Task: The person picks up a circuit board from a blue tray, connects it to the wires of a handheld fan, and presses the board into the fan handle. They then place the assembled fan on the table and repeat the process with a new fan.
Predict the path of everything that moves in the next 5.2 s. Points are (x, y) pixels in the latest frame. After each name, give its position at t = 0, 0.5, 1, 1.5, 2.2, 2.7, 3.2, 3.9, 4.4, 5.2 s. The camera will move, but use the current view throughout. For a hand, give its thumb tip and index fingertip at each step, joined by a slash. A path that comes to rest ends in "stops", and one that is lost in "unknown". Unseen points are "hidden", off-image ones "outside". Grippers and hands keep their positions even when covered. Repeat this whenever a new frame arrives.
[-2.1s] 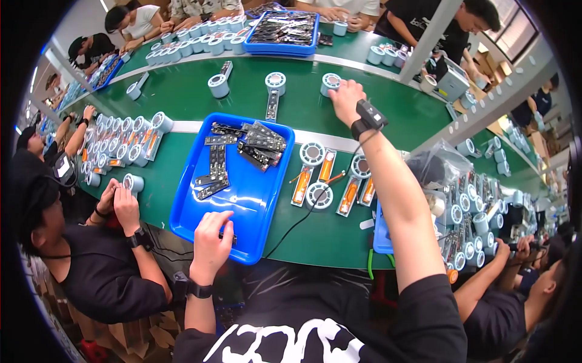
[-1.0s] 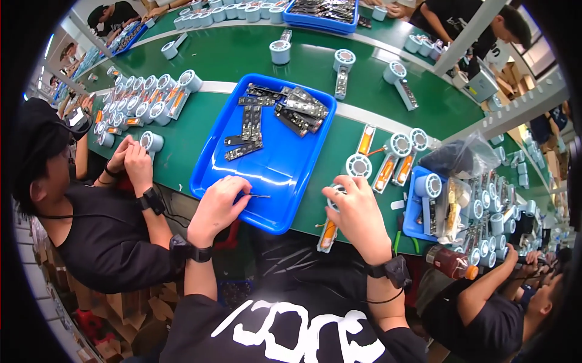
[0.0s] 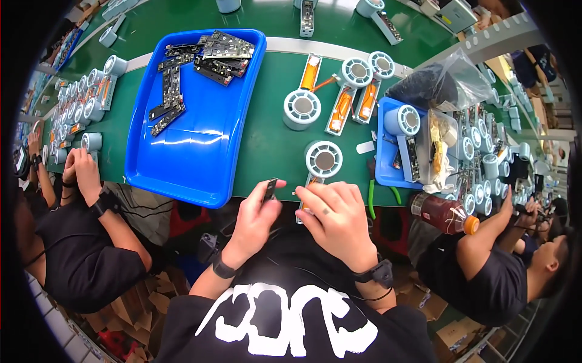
light blue handheld fan: (319, 174) (319, 174) (319, 174) (319, 174) (319, 174) (319, 174) (319, 174) (319, 174) (306, 165) (302, 165)
black circuit board: (269, 191) (272, 191) (284, 195) (277, 195) (289, 198) (289, 190) (288, 193) (298, 193) (278, 178) (320, 155)
left hand: (282, 201)/(285, 188) (292, 196)/(290, 187) (284, 189)/(294, 174) (276, 185)/(274, 169) (293, 207)/(292, 178) (290, 201)/(294, 172) (289, 204)/(295, 177) (295, 202)/(305, 178) (288, 188)/(281, 159) (298, 197)/(298, 183)
right hand: (315, 204)/(309, 193) (307, 197)/(302, 188) (304, 192)/(306, 187) (304, 187)/(308, 187) (308, 179)/(313, 178) (302, 182)/(305, 183) (301, 186)/(304, 186) (308, 187)/(313, 181) (320, 174)/(321, 163) (311, 164)/(310, 134)

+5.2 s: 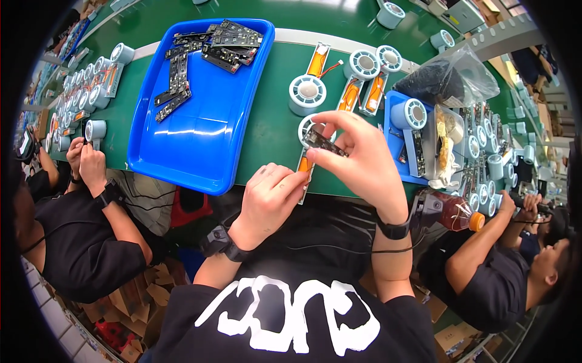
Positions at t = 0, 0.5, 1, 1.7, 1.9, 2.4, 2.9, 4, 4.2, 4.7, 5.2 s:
black circuit board: (327, 144) (327, 138) (337, 172) (342, 170) (340, 173) (337, 174) (333, 176) (326, 183) (325, 182) (325, 183) (330, 181)
left hand: (302, 187)/(303, 173) (314, 184)/(325, 178) (321, 170)/(319, 166) (322, 175)/(323, 169) (323, 175)/(322, 170) (324, 175)/(321, 169) (323, 175)/(320, 170) (315, 185)/(313, 176) (315, 182)/(308, 176) (315, 176)/(310, 170) (296, 166)/(299, 155)
right hand: (317, 152)/(318, 122) (322, 147)/(320, 120) (334, 180)/(334, 162) (340, 176)/(340, 159) (337, 180)/(339, 162) (332, 184)/(336, 168) (333, 183)/(333, 168) (327, 191)/(322, 174) (327, 190)/(322, 174) (328, 189)/(323, 174) (338, 185)/(331, 170)

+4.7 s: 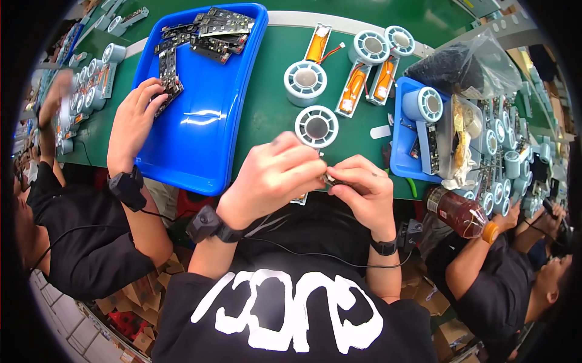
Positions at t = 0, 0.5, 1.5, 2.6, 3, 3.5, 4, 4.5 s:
black circuit board: (329, 180) (335, 178) (329, 174) (329, 169) (329, 167) (327, 173) (327, 173) (345, 165)
left hand: (317, 174)/(312, 168) (298, 162)/(301, 150) (317, 170)/(318, 163) (313, 166)/(315, 161) (316, 168)/(316, 163) (316, 173)/(321, 163) (316, 177)/(320, 167) (305, 171)/(307, 153)
right hand: (333, 187)/(327, 171) (343, 183)/(336, 166) (327, 182)/(329, 167) (326, 178)/(326, 161) (328, 176)/(327, 161) (330, 180)/(327, 164) (332, 178)/(324, 165) (340, 171)/(331, 154)

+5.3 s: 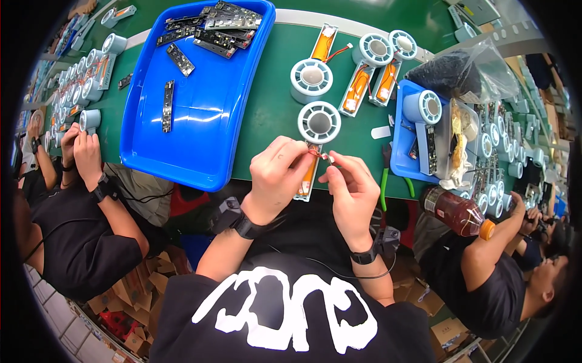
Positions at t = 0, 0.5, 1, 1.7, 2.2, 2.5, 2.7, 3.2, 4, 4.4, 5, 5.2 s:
light blue handheld fan: (315, 145) (313, 145) (312, 144) (311, 143) (312, 143) (313, 142) (313, 143) (312, 145) (306, 144) (310, 141) outside outside
black circuit board: (331, 162) (329, 159) (325, 170) (326, 153) (331, 166) (331, 165) (326, 166) (314, 164) (309, 163) (310, 153) (325, 101) (333, 76)
left hand: (310, 155)/(306, 150) (306, 155)/(306, 147) (302, 159)/(309, 147) (306, 159)/(305, 149) (303, 166)/(307, 152) (304, 163)/(309, 147) (307, 162)/(312, 149) (303, 163)/(308, 151) (304, 166)/(315, 156) (295, 167)/(303, 161) (301, 177)/(305, 171) (272, 181)/(275, 168)
right hand: (329, 169)/(328, 152) (330, 167)/(333, 150) (326, 170)/(329, 154) (329, 169)/(335, 150) (329, 169)/(334, 152) (328, 168)/(333, 151) (325, 168)/(331, 150) (323, 162)/(332, 147) (323, 161)/(335, 152) (316, 158)/(330, 153) outside outside

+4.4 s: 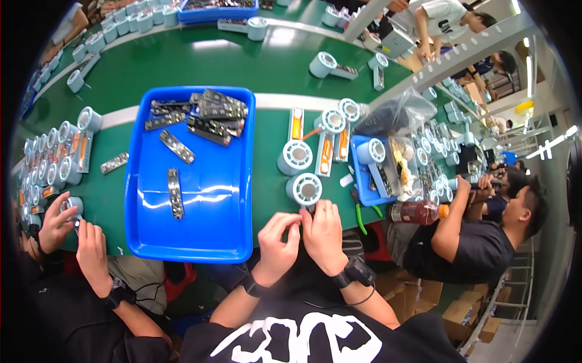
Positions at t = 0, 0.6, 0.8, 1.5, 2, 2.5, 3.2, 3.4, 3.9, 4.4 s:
light blue handheld fan: (307, 201) (283, 57) (280, 60) (400, 97) stops
light blue handheld fan: (296, 142) (296, 142) (296, 142) (277, 157) (302, 194) (307, 191) stops
black circuit board: (311, 210) (325, 172) (331, 156) (354, 85) stops
black circuit board: (176, 193) (176, 193) (176, 193) (179, 188) (263, 245) (267, 246) (282, 233) (281, 232) (280, 226) (285, 226)
left hand: (294, 224)/(299, 218) (302, 230)/(303, 225) (288, 238)/(288, 228) (182, 200)/(172, 181) (281, 252)/(277, 238) (286, 245)/(282, 236) (285, 231)/(275, 211) (285, 229)/(274, 209) (285, 230)/(281, 212) (290, 232)/(288, 215)
right hand: (304, 214)/(313, 207) (277, 59)/(287, 58) (278, 62)/(284, 61) (286, 160)/(277, 138) (302, 178)/(318, 178) (295, 215)/(297, 210) (288, 215)/(292, 212) (289, 215)/(293, 213) (294, 218)/(295, 213) (297, 221)/(299, 210)

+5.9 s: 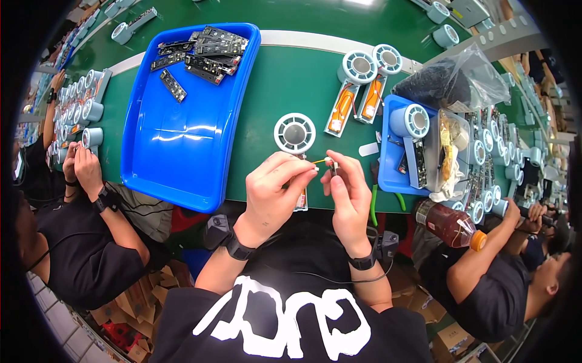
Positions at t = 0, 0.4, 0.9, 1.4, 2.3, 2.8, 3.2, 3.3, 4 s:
black circuit board: (334, 170) (332, 176) (327, 172) (326, 174) (323, 185) (315, 147) (323, 147) (329, 147) (332, 172)
left hand: (311, 171)/(311, 166) (313, 172)/(312, 167) (315, 173)/(311, 169) (315, 174)/(310, 171) (317, 183)/(316, 170) (304, 173)/(302, 160) (295, 172)/(301, 162) (296, 171)/(301, 164) (309, 171)/(309, 166)
right hand: (333, 176)/(329, 152) (328, 185)/(328, 161) (328, 182)/(326, 163) (323, 185)/(322, 165) (319, 193)/(318, 172) (316, 160)/(312, 134) (322, 158)/(320, 135) (327, 158)/(325, 135) (328, 183)/(335, 165)

